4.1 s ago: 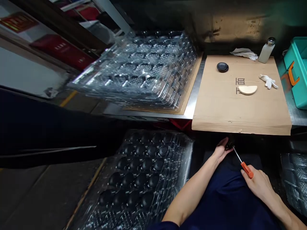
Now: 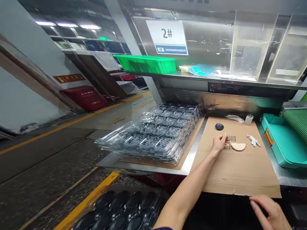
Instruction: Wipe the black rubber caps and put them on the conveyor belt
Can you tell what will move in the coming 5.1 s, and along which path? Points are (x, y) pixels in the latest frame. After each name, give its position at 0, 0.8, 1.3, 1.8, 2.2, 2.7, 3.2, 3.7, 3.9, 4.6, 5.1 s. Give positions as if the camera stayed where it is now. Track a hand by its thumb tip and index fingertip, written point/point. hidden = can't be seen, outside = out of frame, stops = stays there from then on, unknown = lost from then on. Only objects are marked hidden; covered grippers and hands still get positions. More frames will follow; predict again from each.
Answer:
red pen: hidden (216, 107) (239, 135) (246, 134) (253, 131) (240, 141) (230, 146) stops
left hand: (228, 133)/(229, 140) (230, 136)/(232, 140) (236, 137)/(237, 137) (239, 136)/(238, 143) (237, 136)/(234, 143) (233, 140)/(231, 143) (232, 143)/(232, 144) stops
right hand: (252, 207)/(248, 203) (217, 108)/(218, 109) (243, 130)/(243, 132) (239, 132)/(239, 137) (250, 127)/(250, 132) (231, 140)/(234, 139) (223, 147)/(223, 146) (223, 149)/(224, 149) stops

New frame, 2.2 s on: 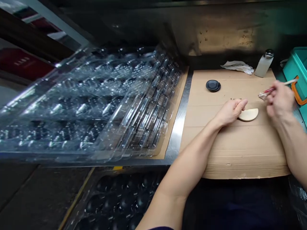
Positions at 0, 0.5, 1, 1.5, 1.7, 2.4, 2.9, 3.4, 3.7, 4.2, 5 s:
red pen: (280, 86) (260, 108) (240, 119) (239, 122) (240, 122) (239, 123) (240, 122) (240, 123) (240, 122) (240, 122) (244, 121)
cream half-round sponge: (248, 115) (244, 114) (256, 108) stops
left hand: (251, 98)/(243, 110) (241, 104)/(237, 108) (240, 109)/(240, 109) stops
right hand: (274, 79)/(272, 89) (241, 107)/(247, 105) (226, 120)/(226, 119) (226, 124)/(228, 125) (226, 124)/(228, 125) (225, 125)/(228, 125) (225, 123)/(228, 124) (225, 124)/(227, 125) (225, 123)/(228, 124) (225, 124)/(228, 125) (229, 123)/(231, 124)

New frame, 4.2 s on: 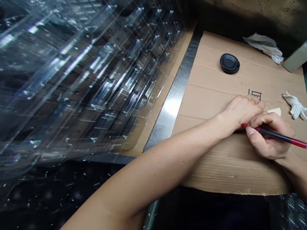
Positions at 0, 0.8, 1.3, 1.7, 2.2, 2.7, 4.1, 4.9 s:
red pen: (275, 135) (281, 135) (280, 135) (281, 134) (281, 135) (281, 136) (289, 130) (287, 131)
right hand: (247, 129)/(253, 133) (252, 129)/(258, 133) (250, 128)/(255, 130) (251, 127)/(256, 131) (251, 128)/(256, 132) (251, 129)/(257, 133) (255, 125)/(255, 123) (254, 127)/(261, 127)

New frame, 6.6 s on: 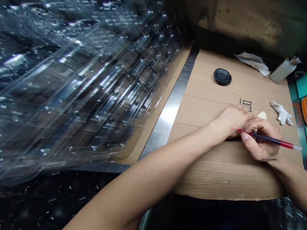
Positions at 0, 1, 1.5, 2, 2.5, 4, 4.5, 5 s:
red pen: (269, 139) (269, 138) (270, 138) (271, 138) (271, 138) (277, 137) (280, 134) (277, 136)
right hand: (243, 135)/(247, 137) (243, 134)/(248, 135) (243, 134)/(248, 136) (244, 134)/(250, 136) (244, 134)/(250, 137) (251, 130)/(254, 127) (251, 131)/(253, 128) (249, 132)/(250, 130)

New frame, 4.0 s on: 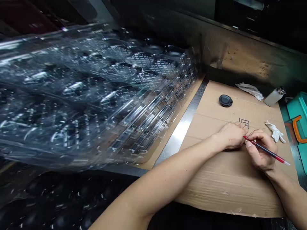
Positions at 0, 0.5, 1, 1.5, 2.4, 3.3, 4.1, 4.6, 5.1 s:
red pen: (266, 150) (268, 148) (265, 149) (265, 149) (267, 149) (248, 138) (249, 142) (252, 143) (252, 141)
left hand: (247, 139)/(244, 136) (245, 140)/(244, 136) (246, 140)/(243, 139) (246, 141)/(244, 138) (246, 141)/(245, 136) (244, 140)/(247, 138) (245, 142)/(244, 142) (247, 142)/(244, 143) unknown
right hand: (246, 144)/(248, 141) (246, 145)/(247, 143) (244, 146)/(244, 144) (243, 146)/(244, 144) (248, 140)/(246, 135) (236, 136)/(241, 128) (235, 139)/(239, 134) (236, 139)/(242, 135) (235, 139)/(242, 134)

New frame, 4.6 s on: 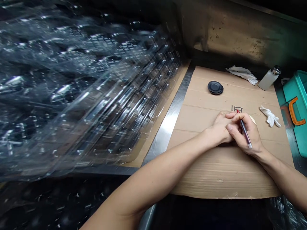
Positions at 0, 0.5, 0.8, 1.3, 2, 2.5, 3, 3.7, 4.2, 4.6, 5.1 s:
red pen: (244, 129) (244, 128) (248, 129) (242, 128) (253, 136) (253, 137) (253, 139) (251, 141) stops
right hand: (227, 127)/(233, 122) (226, 127)/(233, 121) (230, 125)/(234, 119) (228, 125)/(233, 118) (230, 134)/(232, 134) (230, 135)/(230, 133) (230, 136)/(236, 137) (229, 137)/(235, 139) (230, 136)/(235, 138) (230, 137)/(236, 140) (230, 138)/(235, 140)

